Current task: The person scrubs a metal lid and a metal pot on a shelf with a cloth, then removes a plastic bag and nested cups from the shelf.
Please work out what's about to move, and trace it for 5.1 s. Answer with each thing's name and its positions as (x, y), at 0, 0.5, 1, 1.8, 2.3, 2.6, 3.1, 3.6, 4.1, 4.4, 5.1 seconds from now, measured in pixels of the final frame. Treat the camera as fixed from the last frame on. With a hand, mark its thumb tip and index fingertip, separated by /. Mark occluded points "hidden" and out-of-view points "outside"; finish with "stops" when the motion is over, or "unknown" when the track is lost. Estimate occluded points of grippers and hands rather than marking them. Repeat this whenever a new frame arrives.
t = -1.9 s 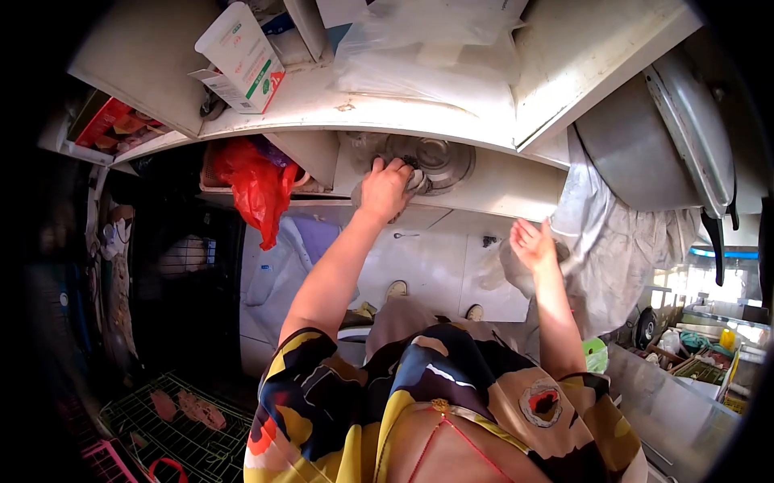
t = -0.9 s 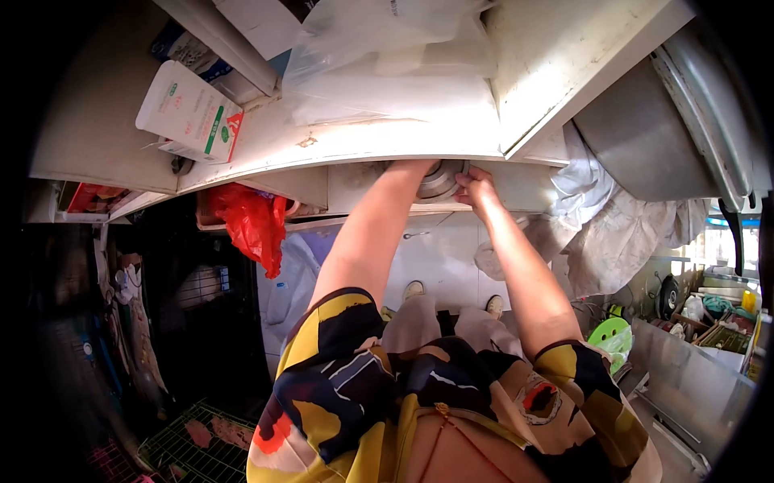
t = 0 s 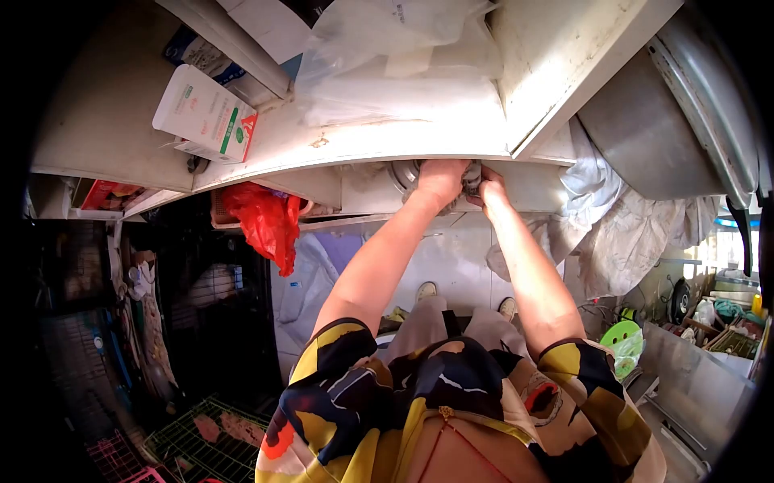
grey cloth with steel wool scourer: (468, 180) (415, 201) (465, 180) (399, 186) (443, 207) (370, 188) (478, 200) (449, 208) (489, 178) (460, 203) hidden
small metal pot with lid: (423, 176) (443, 177) (422, 175) (438, 175) (452, 177) (452, 180) (439, 176) (452, 173) (445, 175) (457, 171) (461, 180)
left hand: (456, 175)/(464, 160) (416, 158)/(416, 146) (454, 172)/(461, 156) (388, 192)/(395, 170) (433, 216)/(429, 191) (404, 171)/(405, 156) (466, 193)/(475, 179) (437, 200)/(459, 189) (477, 177)/(489, 168) (443, 202)/(465, 200) (442, 130)/(449, 115)
right hand: (473, 172)/(466, 163) (469, 169)/(465, 168) (475, 175)/(467, 167) (475, 158)/(477, 151) (484, 169)/(492, 164) (482, 168)/(492, 162) (483, 169)/(486, 159) (485, 163)/(483, 160) (493, 170)/(487, 166) stops

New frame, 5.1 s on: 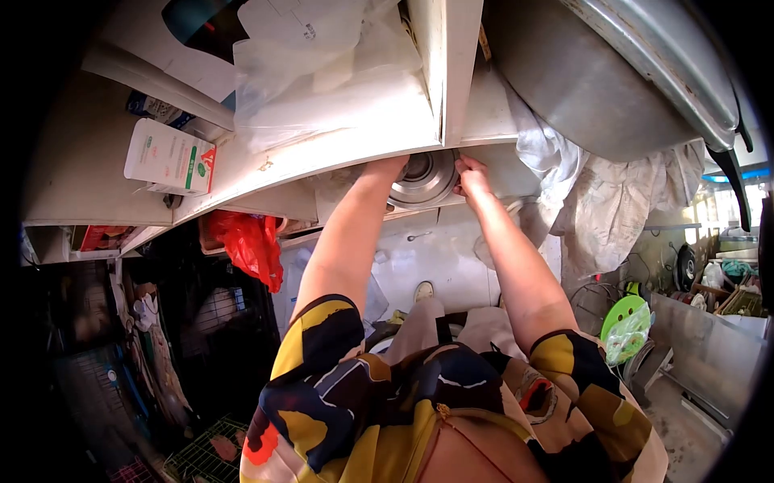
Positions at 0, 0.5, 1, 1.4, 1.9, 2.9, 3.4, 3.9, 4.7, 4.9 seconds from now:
grey cloth with steel wool scourer: hidden hidden hidden hidden (355, 202) (359, 200) (444, 212) (389, 191) (401, 195) (398, 183)
small metal pot with lid: (422, 176) (424, 180) (431, 183) (444, 168) (423, 163) (428, 161) (419, 161) (420, 170) (421, 172) (424, 176)
left hand: (398, 130)/(403, 114) (417, 133)/(414, 118) (431, 133)/(425, 122) (438, 145)/(435, 133) (379, 166)/(376, 158) (392, 180)/(388, 170) (432, 213)/(432, 201) (379, 197)/(381, 178) (393, 200)/(399, 179) (389, 182)/(395, 159)

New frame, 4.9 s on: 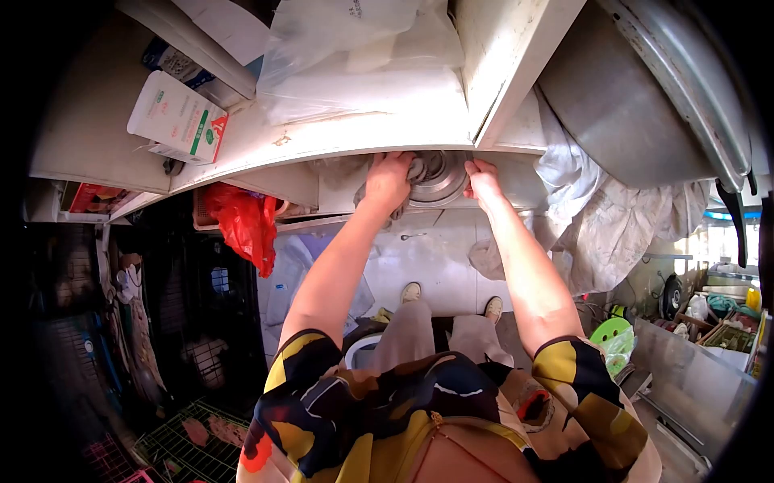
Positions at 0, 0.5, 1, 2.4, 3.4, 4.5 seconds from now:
grey cloth with steel wool scourer: (409, 180) (371, 186) (376, 184) (446, 174) (429, 162) (339, 256)
small metal pot with lid: (434, 176) (434, 177) (437, 177) (424, 177) (434, 176) (457, 155)
left hand: (400, 177)/(409, 155) (412, 167)/(413, 147) (415, 156)/(413, 139) (435, 145)/(424, 136) (413, 142)/(410, 121) (335, 245)/(320, 239)
right hand: (465, 161)/(462, 161) (466, 160)/(462, 164) (465, 159)/(464, 160) (467, 157)/(461, 157) (466, 156)/(459, 161) (491, 144)/(494, 136)

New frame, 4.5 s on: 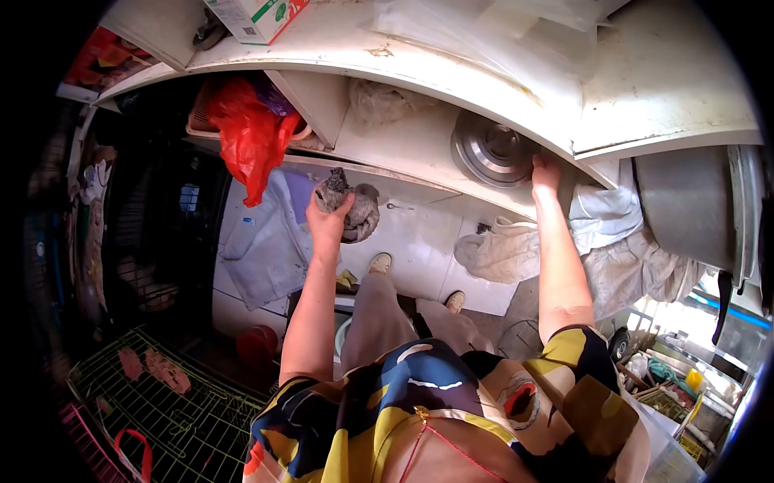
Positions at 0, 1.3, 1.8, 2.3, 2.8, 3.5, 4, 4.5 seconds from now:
grey cloth with steel wool scourer: (351, 208) (409, 140) (490, 184) (500, 183) (498, 167) (483, 167) (498, 172) (497, 199)
small metal pot with lid: (496, 149) (542, 156) (545, 151) (546, 149) (546, 146) (536, 145) (532, 147) (529, 154)
left hand: (351, 194)/(334, 182) (463, 118)/(450, 94) (524, 183)/(501, 162) (520, 181)/(504, 154) (511, 149)/(497, 130) (513, 144)/(504, 125) (508, 146)/(497, 128) (535, 203)/(520, 179)
right hand: (534, 152)/(538, 146) (572, 163)/(571, 157) (574, 157)/(571, 154) (574, 155)/(569, 154) (560, 141)/(565, 136) (529, 140)/(538, 116) stops

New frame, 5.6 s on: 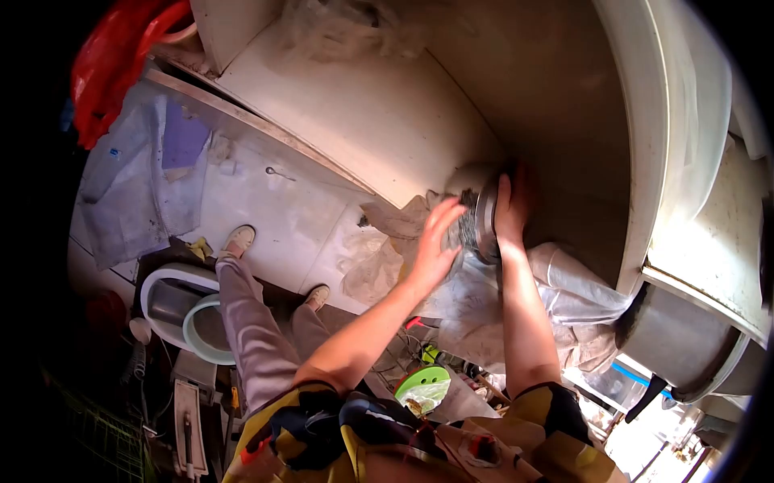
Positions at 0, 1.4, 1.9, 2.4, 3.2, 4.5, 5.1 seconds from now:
grey cloth with steel wool scourer: (433, 223) (432, 229) (446, 205) (423, 236) (428, 258) (414, 221) (420, 238)
left hand: (462, 243)/(463, 210) (464, 248)/(460, 211) (483, 167)/(477, 150) (444, 255)/(437, 227) (458, 260)/(448, 237) (450, 196)/(452, 183) (447, 226)/(448, 201)
right hand: (505, 177)/(522, 161) (499, 180)/(516, 156) (495, 182)/(516, 157) (507, 201)/(519, 174) (509, 199)/(529, 181) stops

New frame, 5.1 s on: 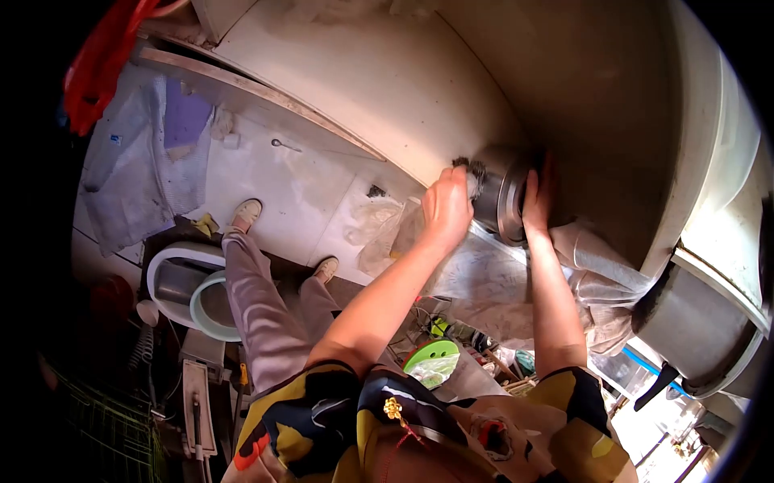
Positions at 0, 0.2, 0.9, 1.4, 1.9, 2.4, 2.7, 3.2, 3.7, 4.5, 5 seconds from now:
grey cloth with steel wool scourer: (433, 208) (422, 211) (428, 217) (424, 215) (441, 202) (454, 202) (467, 204) (446, 204) (445, 214) (470, 183) (465, 169)
left hand: (461, 195)/(463, 169) (461, 199)/(462, 176) (459, 211)/(463, 196) (467, 206)/(467, 177) (481, 180)/(493, 154) (482, 206)/(491, 177) (495, 165)/(505, 143) (483, 202)/(492, 181) (473, 222)/(461, 204) (498, 146)/(503, 125) (473, 174)/(466, 143)

